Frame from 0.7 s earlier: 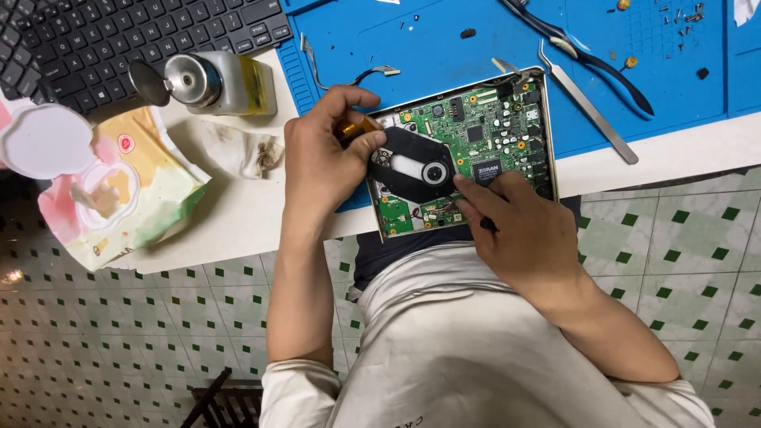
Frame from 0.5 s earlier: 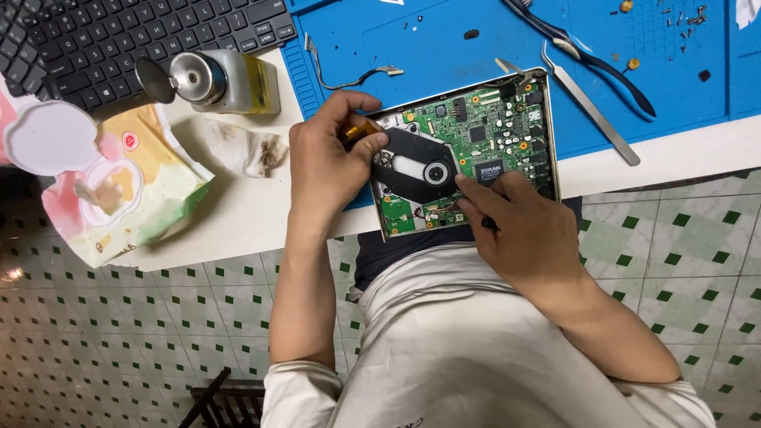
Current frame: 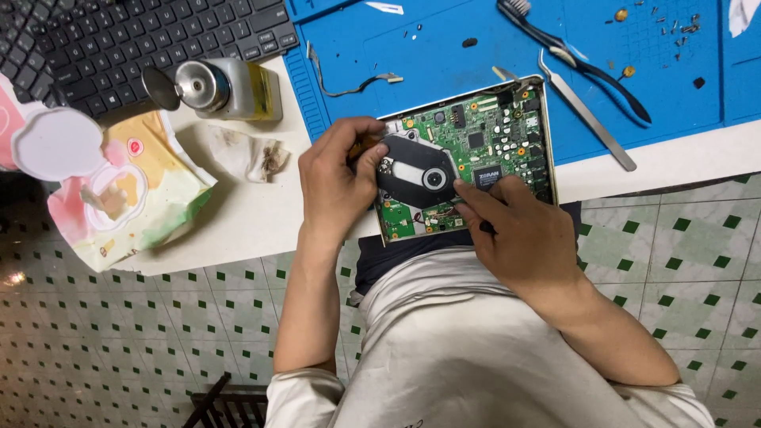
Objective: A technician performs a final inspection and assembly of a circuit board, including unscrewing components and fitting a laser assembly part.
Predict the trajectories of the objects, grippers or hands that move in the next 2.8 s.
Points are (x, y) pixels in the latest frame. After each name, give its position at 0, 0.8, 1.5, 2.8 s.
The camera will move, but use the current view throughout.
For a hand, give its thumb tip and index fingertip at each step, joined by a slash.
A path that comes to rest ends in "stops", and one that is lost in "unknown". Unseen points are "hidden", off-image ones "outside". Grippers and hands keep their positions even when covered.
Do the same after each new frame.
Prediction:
left hand: (388, 146)/(386, 130) (393, 148)/(382, 120) (406, 194)/(417, 170) (425, 228)/(441, 189)
right hand: (462, 212)/(459, 191) (468, 209)/(458, 190) (461, 213)/(449, 196) (505, 219)/(498, 194)

